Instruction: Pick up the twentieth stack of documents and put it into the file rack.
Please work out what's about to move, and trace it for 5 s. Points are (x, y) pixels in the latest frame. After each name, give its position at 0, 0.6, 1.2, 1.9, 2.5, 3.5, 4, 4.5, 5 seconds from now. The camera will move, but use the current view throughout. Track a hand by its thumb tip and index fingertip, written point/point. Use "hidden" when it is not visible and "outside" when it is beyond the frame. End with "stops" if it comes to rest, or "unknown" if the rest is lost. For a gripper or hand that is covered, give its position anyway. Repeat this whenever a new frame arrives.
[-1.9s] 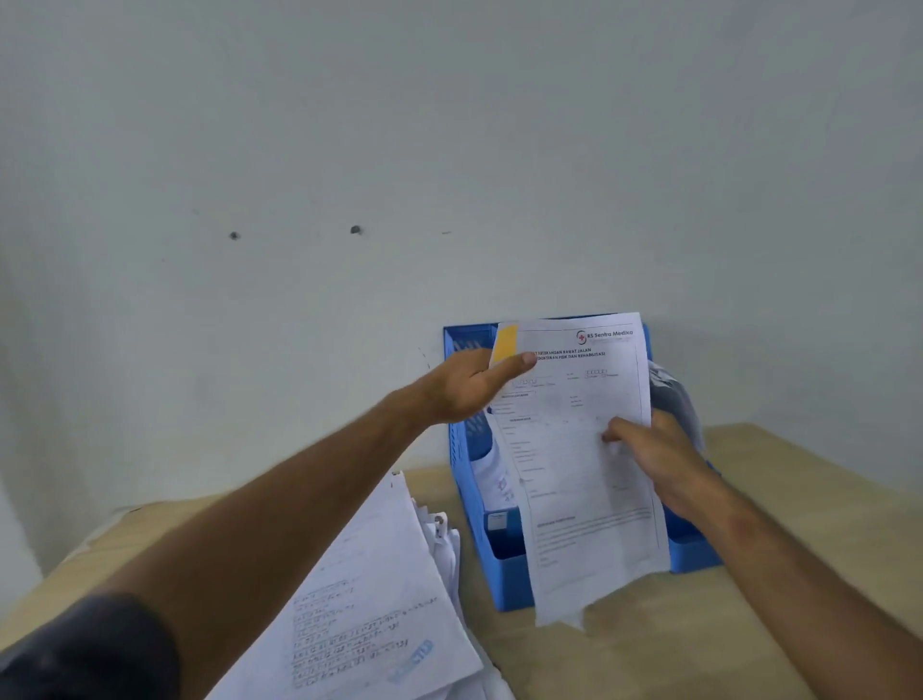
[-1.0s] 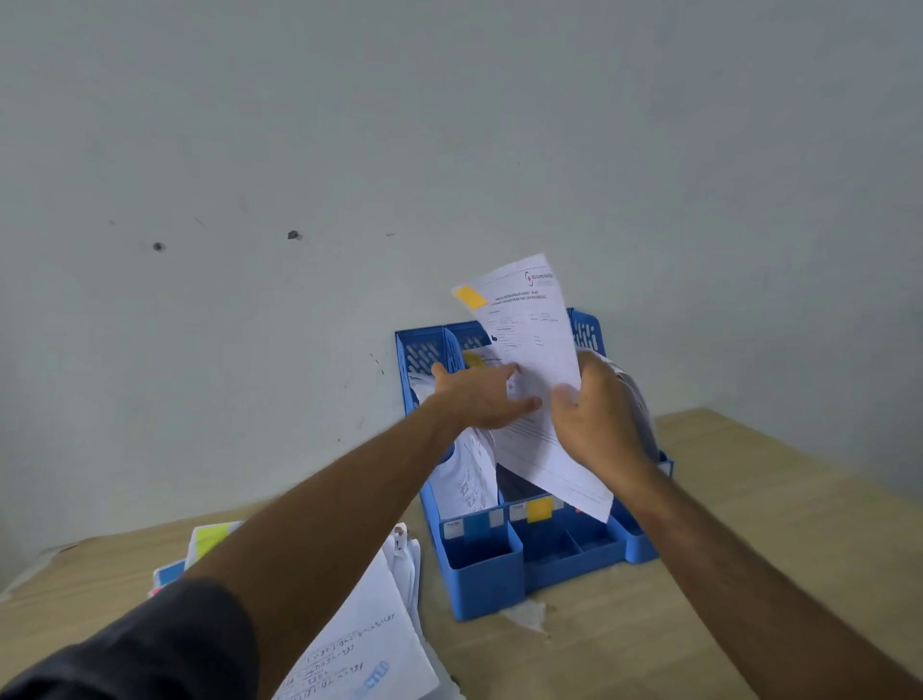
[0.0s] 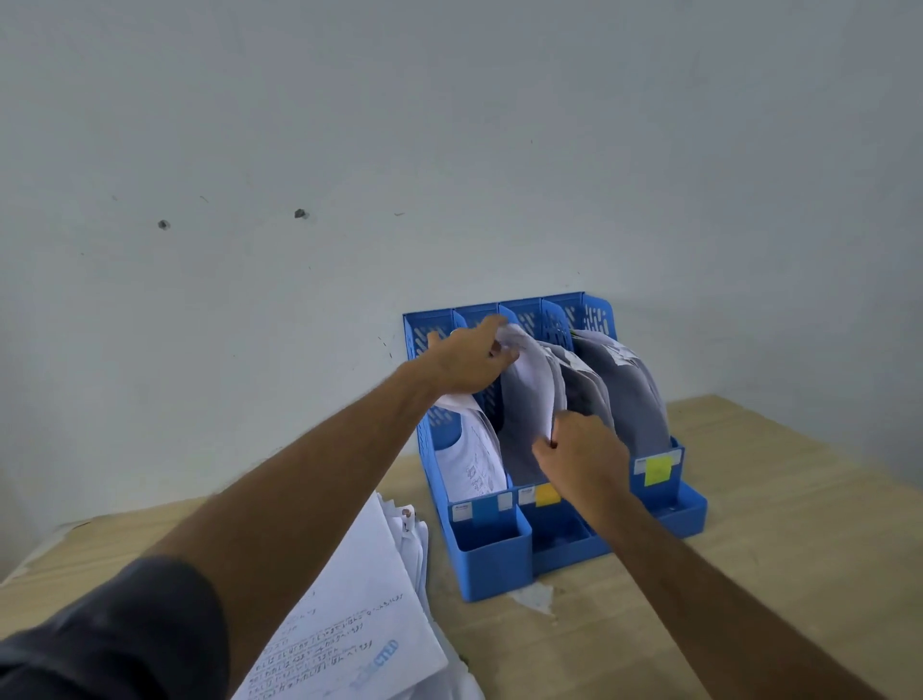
printed form with orange tab: (528, 397) (524, 432) stops
handwritten stamped document with yellow tab: (349, 613) (349, 613) (301, 618) (300, 591) (372, 508) (607, 444) (664, 408) (656, 356) (617, 361)
left hand: (514, 347)/(506, 330) (448, 359)/(444, 321) (229, 555)/(233, 516) (256, 479)/(259, 457) (368, 343)/(373, 310) (540, 335)/(544, 325) (590, 354)/(568, 384) (641, 384)/(630, 348) (618, 324)/(590, 244)
right hand: (543, 430)/(558, 447) (442, 429)/(472, 457) (334, 506)/(355, 476) (355, 438)/(364, 432) (493, 443)/(492, 432) (644, 420)/(634, 405) (694, 378)/(686, 382) (711, 320)/(700, 314) (649, 378)/(652, 334)

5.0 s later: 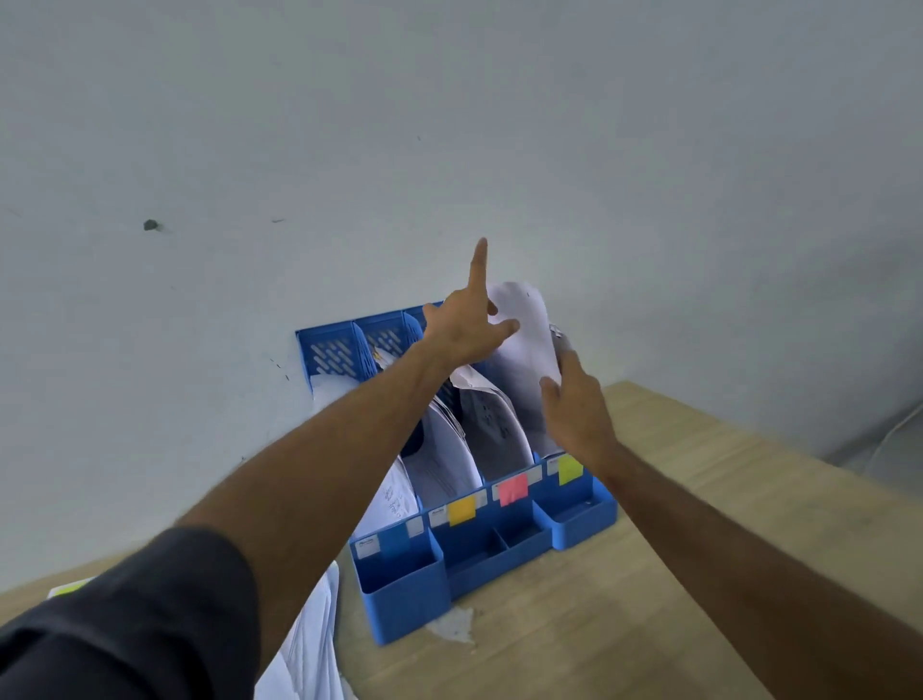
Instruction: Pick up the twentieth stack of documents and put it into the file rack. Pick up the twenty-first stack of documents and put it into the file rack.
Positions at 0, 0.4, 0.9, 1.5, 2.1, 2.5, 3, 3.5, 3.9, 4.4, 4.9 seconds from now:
handwritten stamped document with yellow tab: (522, 361) (529, 391) (545, 375) stops
map document with pink tab: outside outside outside outside outside (177, 691) (156, 669) (207, 540) (365, 451) (513, 392) (514, 359)
left hand: (518, 324)/(484, 244) (526, 338)/(520, 318) (452, 357)/(459, 331) (102, 616)/(86, 578) (76, 639)/(58, 630) (32, 572)/(77, 590) outside/(11, 594) (89, 565)/(102, 530) (249, 446)/(264, 419) (453, 358)/(435, 388) (473, 371)/(438, 370)
right hand: (553, 376)/(553, 331) (564, 418)/(566, 411) (444, 399)/(464, 411) (171, 673)/(241, 582) (177, 672)/(258, 583) (218, 635)/(258, 589) (200, 613)/(237, 598) (238, 523)/(240, 489) (398, 458)/(398, 433) (527, 407)/(524, 406) (575, 362)/(564, 363)

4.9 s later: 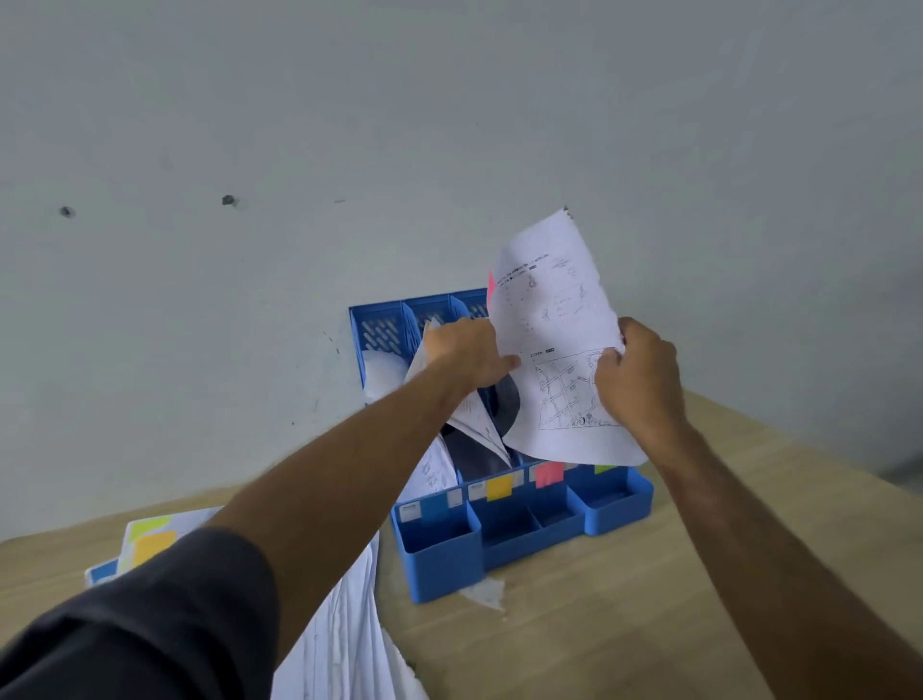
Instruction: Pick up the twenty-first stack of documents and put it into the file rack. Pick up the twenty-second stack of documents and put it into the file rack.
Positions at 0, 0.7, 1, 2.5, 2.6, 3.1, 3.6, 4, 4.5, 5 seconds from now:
map document with pink tab: (560, 346) (523, 336) (516, 362) (532, 392) stops
stamped document with blue tab: outside outside outside outside outside outside (153, 635) (324, 515) (403, 414) (403, 390)
left hand: (518, 356)/(482, 353) (527, 286)/(483, 186) (525, 288)/(519, 284) (179, 613)/(137, 550) (156, 606)/(123, 548) (103, 566)/(114, 572) (124, 485)/(123, 487) (285, 424)/(243, 386) (434, 354)/(420, 333) (418, 312)/(403, 295)
right hand: (623, 353)/(612, 352) (560, 392)/(558, 348) (539, 396)/(550, 401) (244, 605)/(289, 533) (242, 612)/(288, 535) (288, 541)/(286, 550) (294, 470)/(300, 466) (408, 437)/(394, 406) (452, 355)/(452, 364) (435, 411)/(449, 402)

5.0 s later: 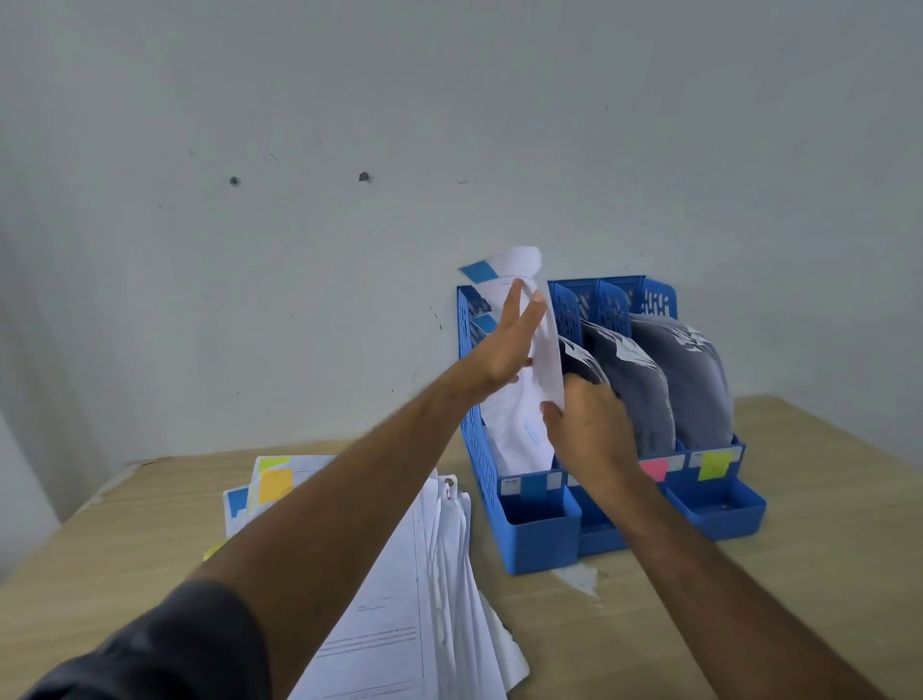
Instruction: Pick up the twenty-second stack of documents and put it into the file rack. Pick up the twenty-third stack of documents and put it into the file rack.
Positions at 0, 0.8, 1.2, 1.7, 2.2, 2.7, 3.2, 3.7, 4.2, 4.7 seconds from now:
stamped document with blue tab: (522, 368) (525, 400) (509, 407) stops
printed form with orange tab: (372, 599) (372, 599) (372, 599) (372, 599) (325, 585) (329, 515) (518, 453) (590, 441) (612, 401) (584, 374)
left hand: (542, 294)/(521, 277) (536, 324)/(504, 314) (419, 409)/(422, 412) (321, 526)/(250, 471) (275, 497)/(280, 498) (271, 403)/(278, 405) (452, 329)/(463, 336) (536, 342)/(525, 353) (588, 374)/(559, 378) (591, 318)/(552, 291)
right hand: (544, 394)/(556, 387) (543, 409)/(563, 428) (416, 457)/(439, 470) (378, 523)/(411, 493) (403, 513)/(416, 490) (406, 461)/(428, 432) (579, 398)/(568, 390) (641, 376)/(632, 369) (660, 319)/(656, 298) (615, 328)/(617, 301)

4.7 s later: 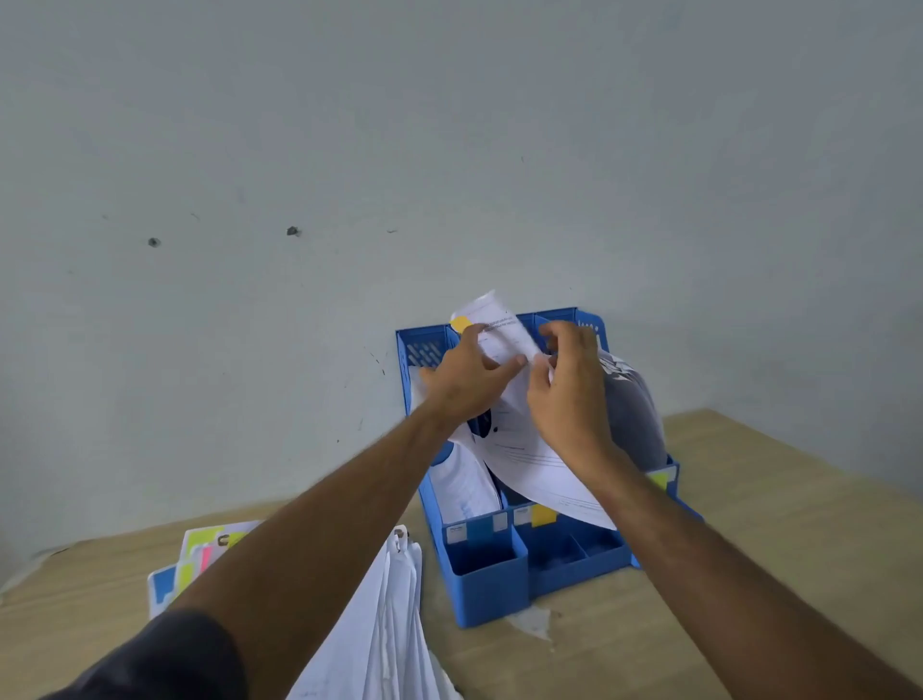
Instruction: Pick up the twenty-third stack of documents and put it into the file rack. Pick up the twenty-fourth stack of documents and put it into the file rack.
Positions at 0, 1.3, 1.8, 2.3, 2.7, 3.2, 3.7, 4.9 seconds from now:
printed form with orange tab: (519, 411) (522, 422) (519, 452) stops
clipped stamped document with yellow tab: (339, 649) (339, 649) (339, 649) (339, 649) outside (194, 698) (234, 596) (662, 404)
left hand: (521, 355)/(486, 330) (499, 354)/(497, 352) (421, 381)/(418, 376) (262, 605)/(226, 553) (255, 600)/(217, 551) (207, 534)/(213, 540) (206, 431)/(221, 430) (599, 366)/(575, 393)
right hand: (542, 365)/(542, 338) (555, 442)/(566, 463) (434, 448)/(461, 477) (309, 603)/(359, 554) (306, 611)/(359, 543) (329, 561)/(376, 511) (374, 458)/(383, 455) (695, 402)/(684, 399)

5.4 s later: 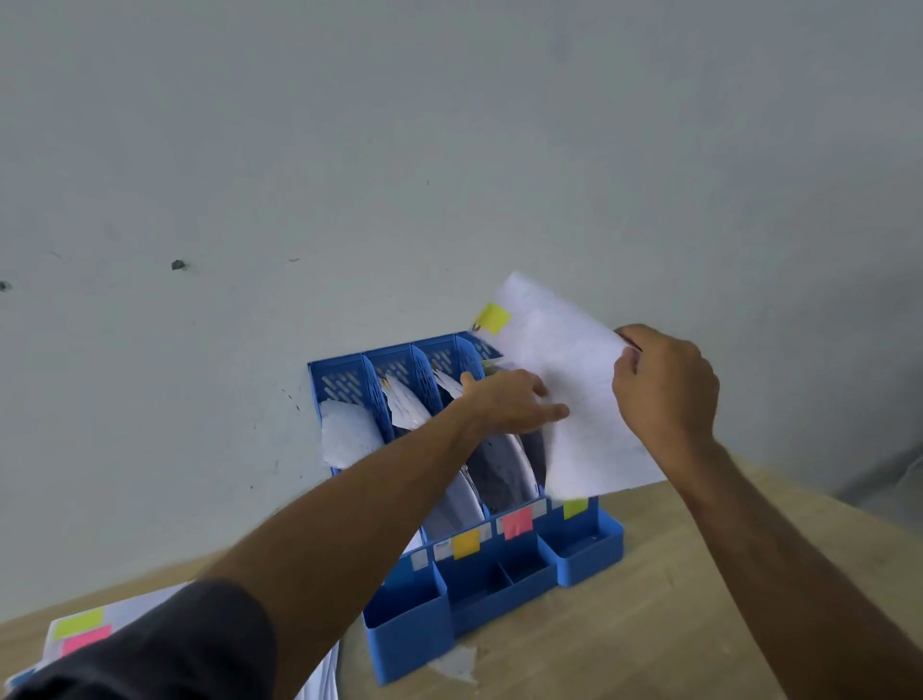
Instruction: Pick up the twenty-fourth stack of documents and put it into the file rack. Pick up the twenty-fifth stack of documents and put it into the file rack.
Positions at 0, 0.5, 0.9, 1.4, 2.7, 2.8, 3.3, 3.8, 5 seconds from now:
clipped stamped document with yellow tab: (577, 390) (522, 385) (528, 398) (538, 417) (517, 427) (517, 427) (517, 427) (517, 427) hidden
table document with pink tab: (123, 623) (123, 623) (123, 623) (123, 623) (123, 623) outside outside outside (502, 456)
left hand: (570, 402)/(542, 400) (548, 363)/(494, 297) (533, 328)/(519, 320) (533, 361)/(524, 339) (149, 698)/(59, 631) (140, 693)/(60, 630) (103, 666)/(74, 633) (55, 596)/(57, 607) (465, 379)/(463, 422)
right hand: (643, 352)/(626, 347) (559, 387)/(564, 390) (567, 453)/(567, 440) (570, 430)/(574, 439) (235, 638)/(266, 577) (253, 616)/(264, 575) (262, 566)/(267, 581) (229, 544)/(259, 511) (536, 432)/(521, 426)

